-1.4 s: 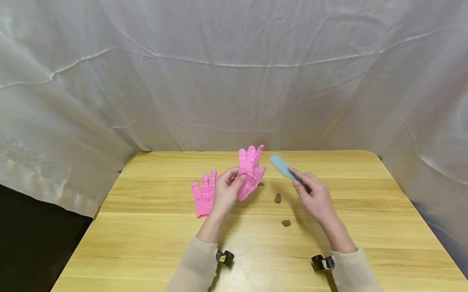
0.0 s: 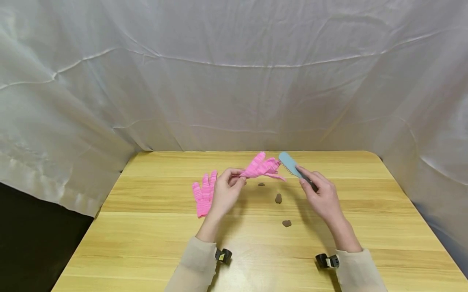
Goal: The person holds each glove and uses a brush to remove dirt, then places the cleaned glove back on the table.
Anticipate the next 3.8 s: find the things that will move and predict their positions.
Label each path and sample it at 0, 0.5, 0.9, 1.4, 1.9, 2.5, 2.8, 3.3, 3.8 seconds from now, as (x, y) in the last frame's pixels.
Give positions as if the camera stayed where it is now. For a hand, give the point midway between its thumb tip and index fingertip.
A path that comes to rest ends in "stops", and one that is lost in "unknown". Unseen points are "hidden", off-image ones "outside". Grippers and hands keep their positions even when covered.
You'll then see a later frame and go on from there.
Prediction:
pink knit glove: (260, 168) (258, 179) (257, 179) (256, 177) (256, 187) stops
light blue brush: (295, 170) (296, 169) (294, 170) (280, 175) (272, 180) (268, 181) (268, 183) (273, 180) (266, 183)
right hand: (300, 173) (301, 173) (298, 174) (285, 180) (277, 184) (273, 187) (273, 187) (278, 184) (272, 188)

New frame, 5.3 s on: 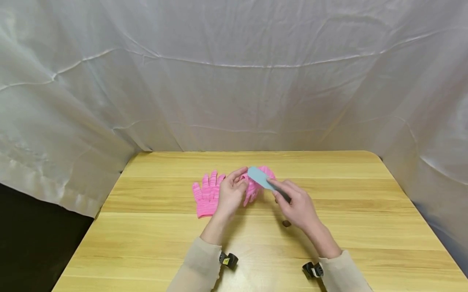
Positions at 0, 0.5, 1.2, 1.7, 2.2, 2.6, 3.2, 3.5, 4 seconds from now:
light blue brush: (268, 183) (276, 178) (270, 182) (272, 181) (278, 177) (271, 182) (276, 180) (278, 178) (269, 183)
small brown dirt clump: hidden (253, 174) hidden hidden (257, 175) hidden hidden hidden (298, 184)
right hand: (273, 188) (280, 183) (274, 186) (277, 185) (281, 182) (275, 186) (280, 184) (282, 182) (273, 187)

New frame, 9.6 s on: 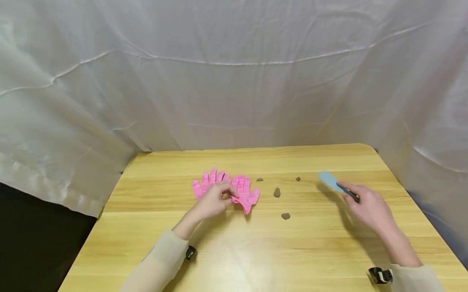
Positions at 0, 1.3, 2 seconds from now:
light blue brush: (338, 186) (336, 200) (336, 202)
left hand: (237, 199) (240, 219) (242, 219)
right hand: (341, 187) (338, 203) (336, 205)

